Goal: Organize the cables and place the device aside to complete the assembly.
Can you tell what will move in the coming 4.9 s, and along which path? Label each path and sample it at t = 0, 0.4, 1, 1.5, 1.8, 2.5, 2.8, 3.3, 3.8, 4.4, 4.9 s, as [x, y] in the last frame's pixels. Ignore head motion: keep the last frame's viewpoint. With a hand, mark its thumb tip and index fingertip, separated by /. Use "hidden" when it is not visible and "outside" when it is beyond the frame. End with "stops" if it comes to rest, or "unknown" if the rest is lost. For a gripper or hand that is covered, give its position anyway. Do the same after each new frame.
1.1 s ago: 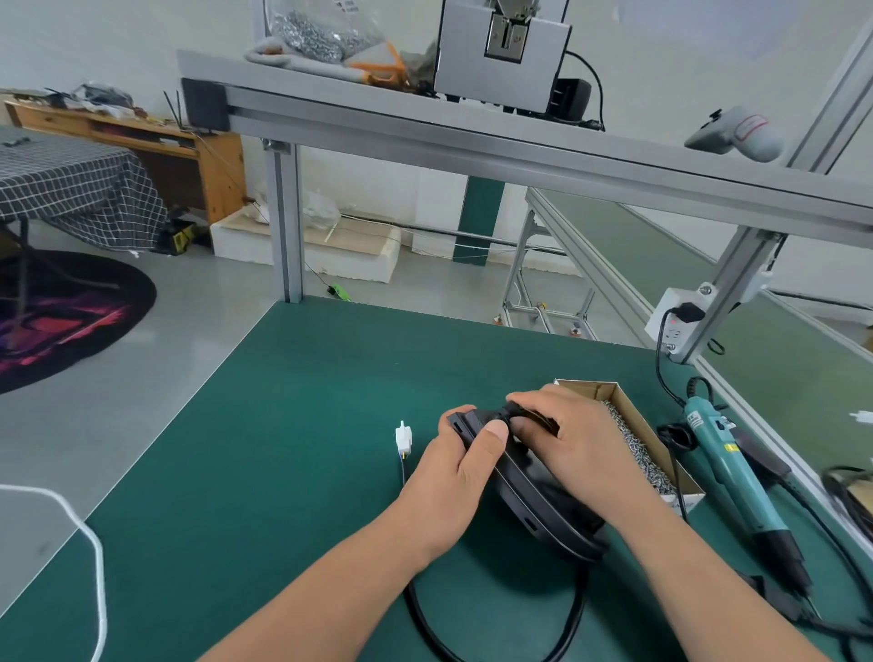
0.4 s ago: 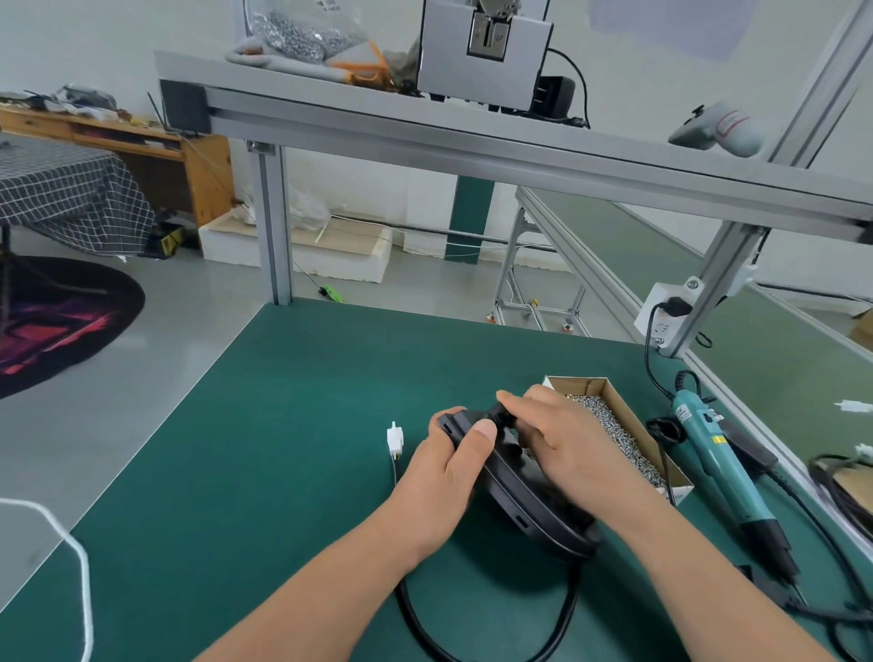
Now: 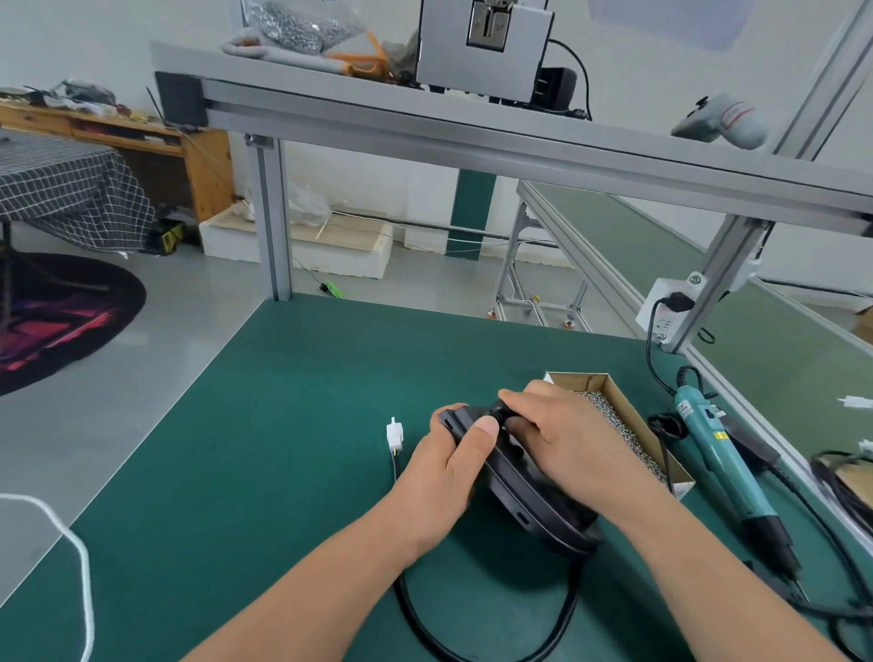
black LED lamp with attached cable: [522, 482] [522, 482] [528, 489] [527, 488] [527, 487] [532, 474] [536, 468] [532, 461] [558, 474] [534, 437] [511, 393]
left hand: [485, 418]/[478, 437] [482, 417]/[474, 440] [486, 416]/[477, 447] [483, 414]/[471, 449] [481, 417]/[470, 450] [489, 400]/[481, 429] [493, 400]/[477, 434] [438, 367]/[456, 415] [487, 402]/[496, 428] [481, 412]/[477, 413] [461, 402]/[455, 426]
right hand: [511, 415]/[507, 414] [514, 420]/[494, 406] [524, 416]/[507, 411] [515, 417]/[501, 399] [504, 421]/[493, 408] [565, 411]/[554, 394] outside/[523, 641] [529, 588]/[551, 579] [531, 532]/[547, 533] [550, 496]/[565, 509] [575, 483]/[589, 450]

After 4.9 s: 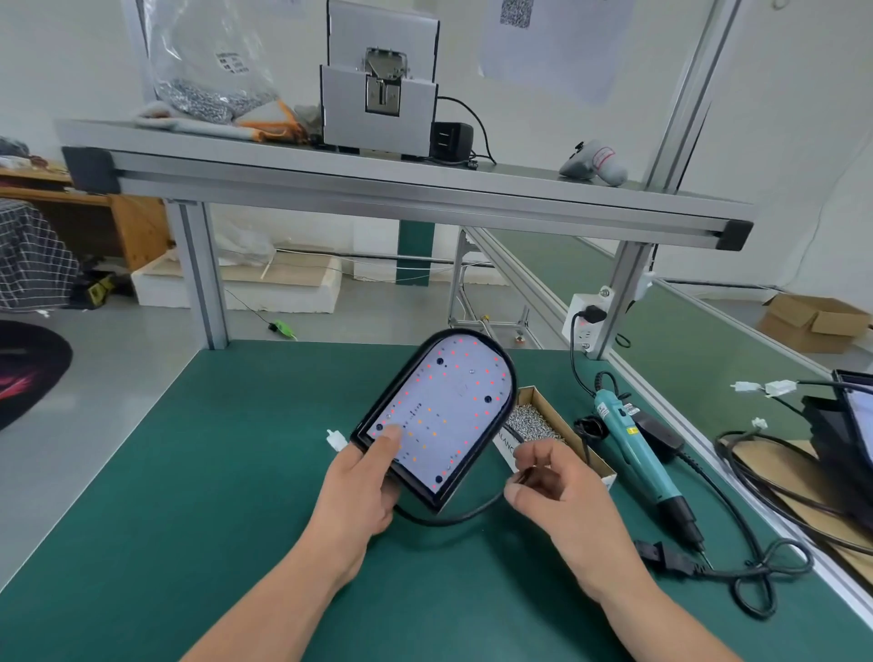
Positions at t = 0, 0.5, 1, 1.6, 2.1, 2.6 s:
black LED lamp with attached cable: [439, 416] [476, 470] [503, 498] [758, 407] outside outside
left hand: [394, 431]/[391, 454] [425, 460]/[430, 476] [403, 421]/[436, 488] [394, 492]/[424, 472] [399, 481]/[417, 465] [397, 471]/[417, 465]
right hand: [505, 492]/[512, 460] [557, 458]/[524, 461] [549, 457]/[545, 436] [836, 384]/[839, 360] outside outside

